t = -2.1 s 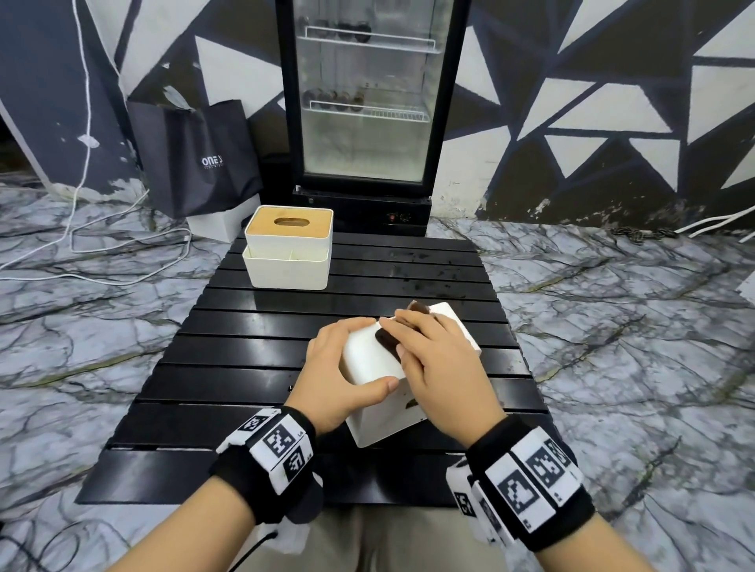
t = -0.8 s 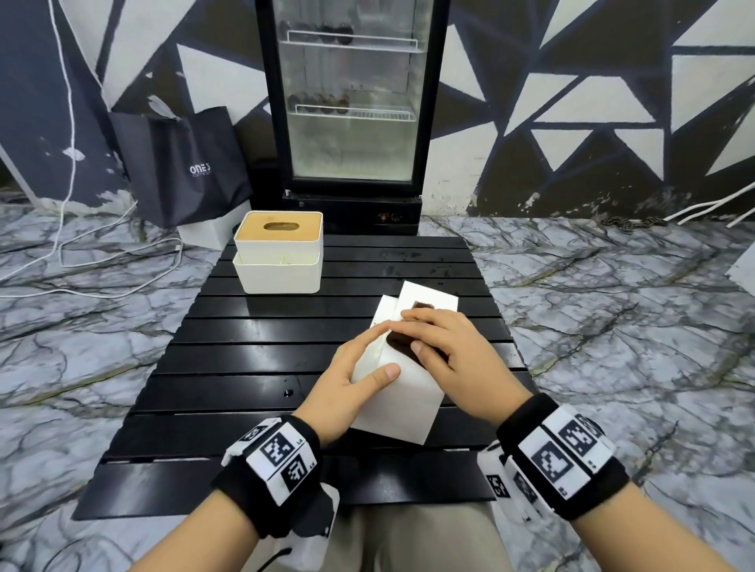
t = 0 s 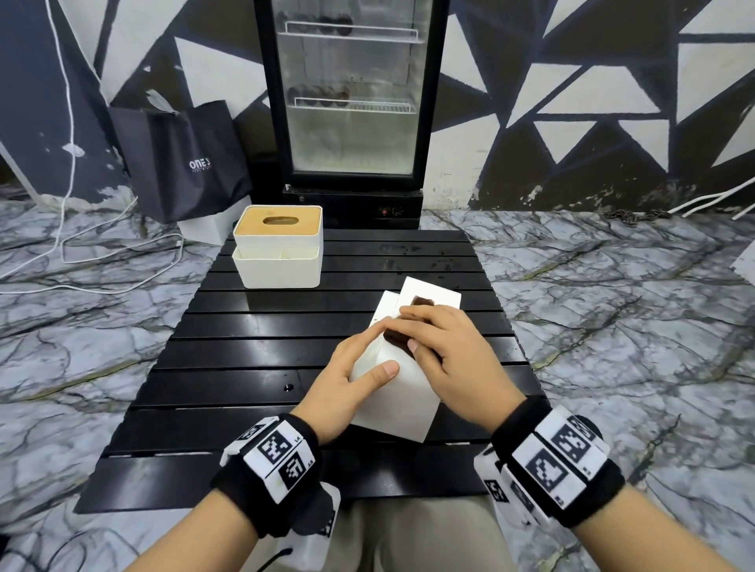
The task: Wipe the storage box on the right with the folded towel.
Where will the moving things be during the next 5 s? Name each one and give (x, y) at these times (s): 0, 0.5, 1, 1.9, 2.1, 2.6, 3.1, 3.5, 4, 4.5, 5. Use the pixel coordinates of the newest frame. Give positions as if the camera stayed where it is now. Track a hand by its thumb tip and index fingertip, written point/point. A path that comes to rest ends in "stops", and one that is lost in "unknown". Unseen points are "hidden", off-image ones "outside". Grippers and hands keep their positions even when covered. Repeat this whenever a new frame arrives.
white storage box with wooden lid: (403, 366) (403, 362) (403, 364) (421, 358) (405, 352) (369, 337) (363, 335) (368, 337) stops
dark brown folded towel: (401, 336) (412, 308) (411, 317) (490, 326) (466, 328) (366, 332) (364, 311) (384, 285) (394, 280) (402, 318) (395, 335)
left hand: (399, 364)/(391, 317) (396, 366)/(394, 319) (399, 366)/(395, 318) (459, 376)/(431, 309) (431, 351)/(402, 292) (369, 308)/(351, 278) (361, 310)/(346, 279) (368, 312)/(351, 278) (372, 312)/(357, 276) (365, 311)/(348, 278) (368, 313)/(346, 278)
right hand: (415, 338)/(385, 319) (425, 305)/(399, 293) (424, 317)/(398, 298) (500, 322)/(487, 298) (476, 323)/(463, 299) (371, 337)/(368, 297) (370, 318)/(369, 279) (389, 293)/(391, 259) (400, 287)/(403, 257) (409, 320)/(410, 291) (403, 339)/(403, 307)

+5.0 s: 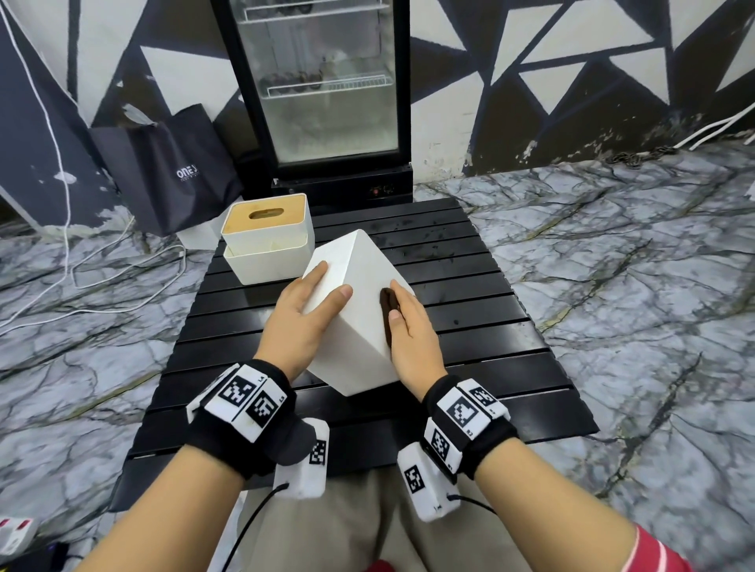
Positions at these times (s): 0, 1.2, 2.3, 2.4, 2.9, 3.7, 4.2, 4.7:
white storage box with wooden lid: (357, 313) (358, 313) (357, 314) (357, 316) (387, 339) (384, 337) (383, 337) (364, 331)
dark brown folded towel: (387, 308) (354, 288) (369, 286) (369, 276) (396, 282) (366, 304) (398, 275) (421, 294)
left hand: (349, 287)/(329, 258) (359, 286)/(348, 273) (361, 290)/(336, 264) (369, 293)/(341, 262) (417, 344)/(369, 279) (410, 344)/(381, 286) (390, 347)/(362, 282) (336, 310)/(301, 266)
right hand: (395, 310)/(392, 279) (363, 296)/(356, 257) (375, 290)/(370, 254) (375, 285)/(368, 247) (404, 279)/(380, 253) (379, 301)/(352, 289) (407, 272)/(387, 257) (427, 292)/(409, 274)

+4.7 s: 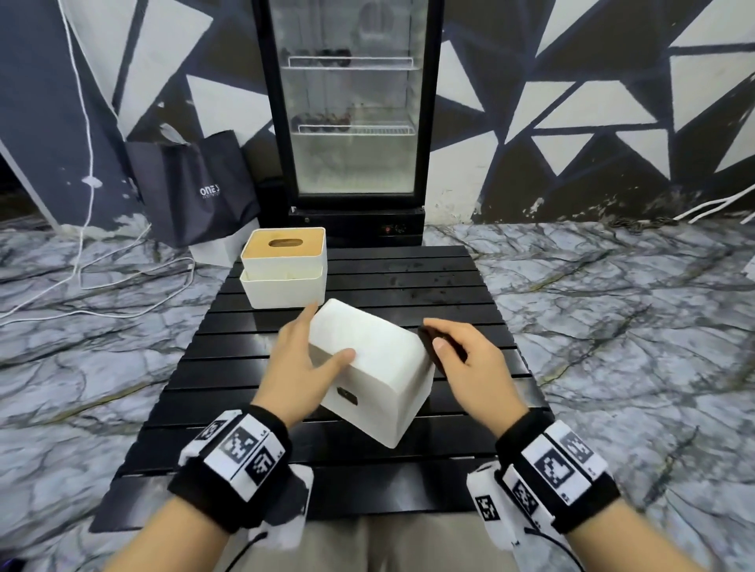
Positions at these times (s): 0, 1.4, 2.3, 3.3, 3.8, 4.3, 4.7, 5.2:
dark brown folded towel: (432, 342) (395, 337) (399, 324) (389, 380) (383, 380) (382, 390) (420, 387) (443, 433)
left hand: (348, 349)/(319, 301) (387, 345)/(361, 306) (389, 342)/(354, 301) (387, 354)/(358, 320) (384, 352)/(356, 319) stops
right hand: (438, 341)/(422, 321) (399, 341)/(389, 320) (395, 326)/(389, 308) (380, 379)/(374, 355) (377, 378)/(368, 358) (374, 387)/(364, 368) (416, 390)/(400, 369) (445, 432)/(433, 422)

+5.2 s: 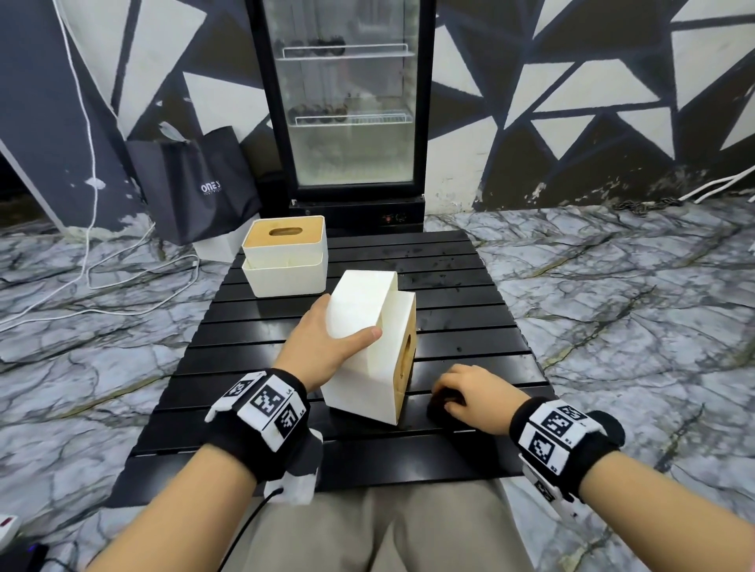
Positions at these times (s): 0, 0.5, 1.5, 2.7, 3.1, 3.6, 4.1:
white storage box with wooden lid: (369, 346) (360, 347) (338, 351) (354, 373) stops
dark brown folded towel: (444, 407) (442, 407) (439, 407) (439, 407) (439, 407) (449, 404) (443, 341)
left hand: (379, 324)/(351, 296) (332, 301)/(344, 292) (305, 330)/(287, 300) (321, 423)/(297, 376) (341, 375)/(305, 327) (353, 360)/(304, 313) (345, 345)/(299, 306)
right hand: (446, 407)/(434, 398) (361, 361)/(343, 341) (376, 341)/(390, 294) (401, 423)/(398, 377) (423, 371)/(424, 336) (451, 423)/(429, 394) (441, 350)/(428, 328)

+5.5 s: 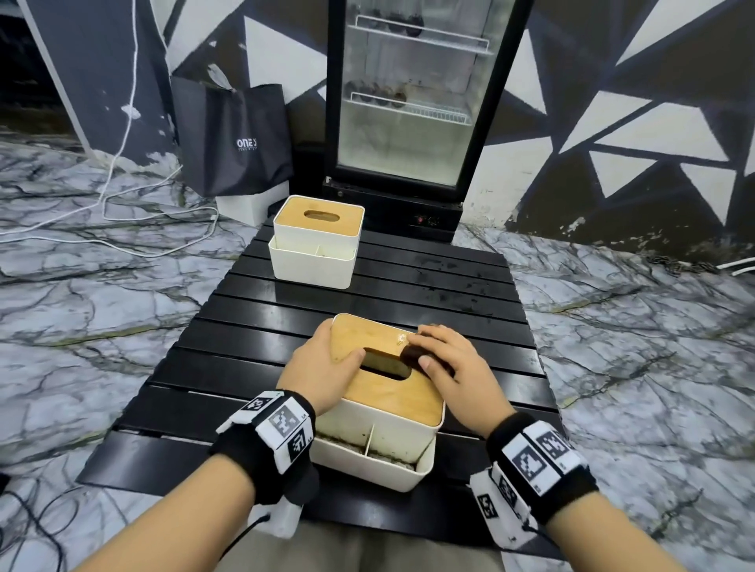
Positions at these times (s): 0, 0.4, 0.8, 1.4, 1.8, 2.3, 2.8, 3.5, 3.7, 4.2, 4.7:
white storage box with wooden lid: (377, 399) (380, 398) (380, 400) (356, 397) (360, 393) (363, 378) (366, 377) (367, 380) (364, 381) (377, 387) (390, 380)
dark brown folded towel: (416, 355) (416, 389) (426, 358) (423, 426) (407, 411) (400, 354) (389, 398) (387, 401) (398, 356) (418, 344) (451, 414)
left hand: (360, 344)/(342, 318) (365, 343)/(348, 312) (369, 340)/(335, 303) (346, 347)/(319, 301) (367, 363)/(338, 315) (368, 345)/(352, 301) (365, 344)/(352, 300) (369, 349)/(356, 302) (369, 350)/(355, 303) (413, 375)/(384, 328) (373, 378)/(341, 313)
right hand: (422, 360)/(405, 337) (421, 392)/(400, 368) (426, 359)/(410, 337) (417, 420)/(400, 390) (399, 405)/(382, 381) (405, 351)/(391, 332) (392, 395)/(370, 373) (394, 397)/(369, 377) (404, 354)/(385, 339) (414, 337)/(399, 322) (444, 405)/(425, 385)

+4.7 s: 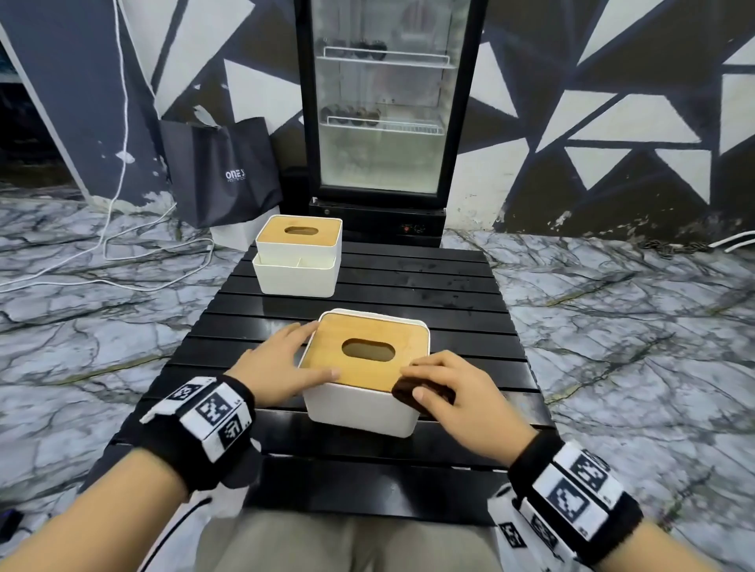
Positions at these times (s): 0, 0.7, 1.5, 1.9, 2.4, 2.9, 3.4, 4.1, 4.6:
dark brown folded towel: (416, 392) (398, 371) (399, 357) (403, 351) (389, 387) (345, 386) (372, 335) (363, 355) (375, 333)
left hand: (347, 369)/(318, 315) (351, 338)/(326, 305) (350, 338)/(326, 304) (356, 334)/(329, 298) (336, 359)/(317, 310) (339, 336)/(311, 306) (338, 331)/(319, 299) stops
right hand: (415, 388)/(396, 371) (402, 367)/(381, 353) (402, 359)/(384, 345) (403, 348)/(387, 333) (385, 385)/(372, 359) (350, 382)/(333, 358) (382, 332)/(364, 312) (373, 356)/(350, 337) (386, 327)/(366, 311)

